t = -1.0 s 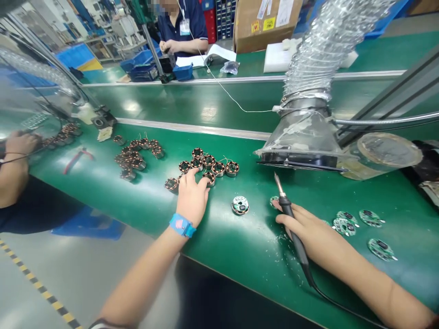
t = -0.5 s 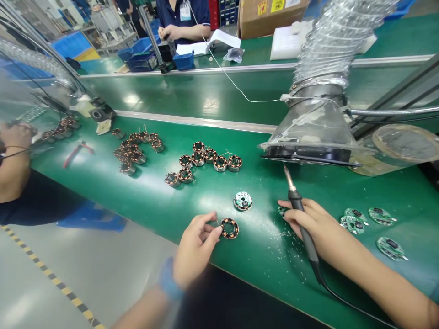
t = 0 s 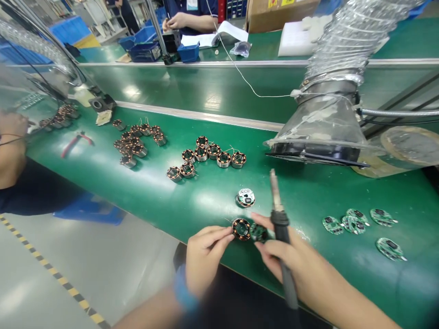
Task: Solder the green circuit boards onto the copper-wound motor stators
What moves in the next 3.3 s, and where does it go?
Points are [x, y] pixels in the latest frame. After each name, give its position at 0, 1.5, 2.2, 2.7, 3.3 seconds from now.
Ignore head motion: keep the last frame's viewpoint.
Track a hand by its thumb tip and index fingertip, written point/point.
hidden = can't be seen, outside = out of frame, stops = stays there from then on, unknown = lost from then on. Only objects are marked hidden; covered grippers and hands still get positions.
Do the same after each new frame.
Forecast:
soldering iron: [283, 239] [281, 264] [287, 259] [290, 255] [275, 246]
round green circuit board: [259, 232] [243, 228] stops
left hand: [231, 236]/[235, 231] [234, 228]/[233, 232] [235, 229]/[233, 232] [234, 229]/[231, 233] [232, 222]/[232, 221]
right hand: [270, 246]/[264, 247] [289, 279]/[280, 260] unknown

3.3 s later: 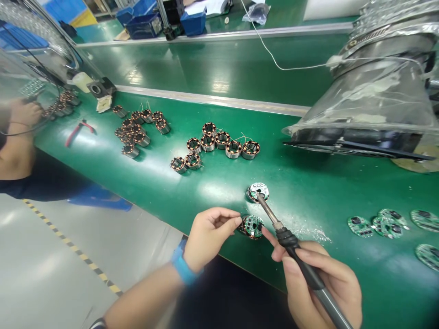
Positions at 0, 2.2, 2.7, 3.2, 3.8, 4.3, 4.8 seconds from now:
soldering iron: [295, 251] [296, 275] [292, 270] [293, 255] [293, 240] [291, 243] [291, 244]
copper-wound stator: [250, 229] [251, 228] [251, 229] [250, 228] [258, 234] [263, 237] [262, 236]
round green circuit board: [253, 226] [256, 226] [255, 226] [256, 226] [265, 231] stops
left hand: [242, 219]/[241, 217] [243, 218]/[249, 218] [242, 218]/[248, 219] [242, 217]/[248, 218] [250, 227]/[255, 223] [254, 240]/[268, 231] [255, 233]/[260, 233]
right hand: [284, 260]/[295, 256] [294, 290]/[298, 284] [290, 284]/[296, 279] unknown

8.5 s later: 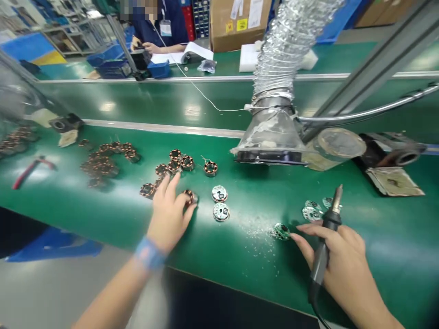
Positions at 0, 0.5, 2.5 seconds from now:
soldering iron: [328, 233] [322, 241] [261, 264]
copper-wound stator: [190, 198] [223, 247] [220, 248]
round green circuit board: [281, 231] [282, 234] [221, 245]
left hand: [195, 203]/[192, 202] [209, 248]/[211, 238] [211, 251]/[213, 254]
right hand: [291, 238]/[300, 231] [281, 245]/[293, 241] [261, 282]/[254, 269]

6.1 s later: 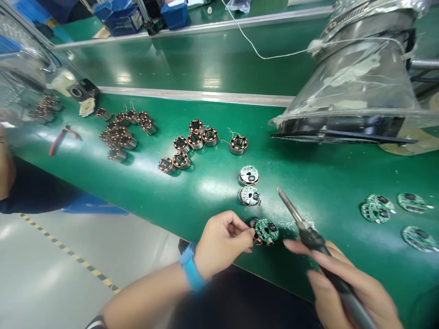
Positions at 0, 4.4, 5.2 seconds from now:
soldering iron: hidden [329, 242] [315, 236]
round green circuit board: [266, 230] [276, 233] [274, 233]
left hand: [258, 231]/[247, 234] [264, 245]/[265, 225] [259, 232]/[270, 224]

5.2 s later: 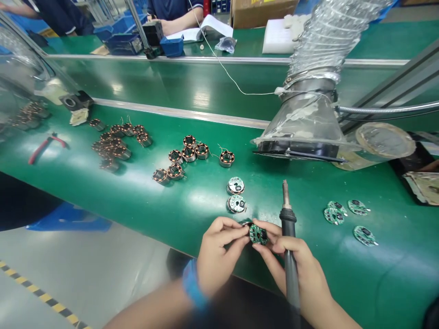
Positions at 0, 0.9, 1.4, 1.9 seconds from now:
soldering iron: [289, 236] [266, 235] [368, 226] hidden
copper-wound stator: [254, 234] [243, 233] [227, 204] [227, 204]
round green circuit board: [258, 235] [245, 230] [228, 201] [228, 201]
copper-wound stator: [160, 175] [160, 175] [160, 175] [220, 240]
left hand: [246, 236]/[254, 228] [238, 239]/[241, 212] [180, 187]/[166, 167] [229, 242]/[213, 210]
right hand: [262, 248]/[274, 253] [254, 247]/[254, 246] [333, 222]/[347, 219] unknown

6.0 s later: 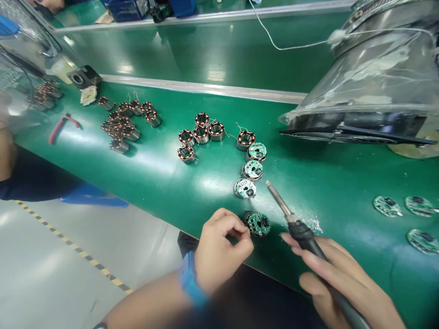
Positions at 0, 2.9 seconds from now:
soldering iron: [309, 245] [316, 238]
right hand: [301, 268]/[291, 254] [307, 260]/[300, 248]

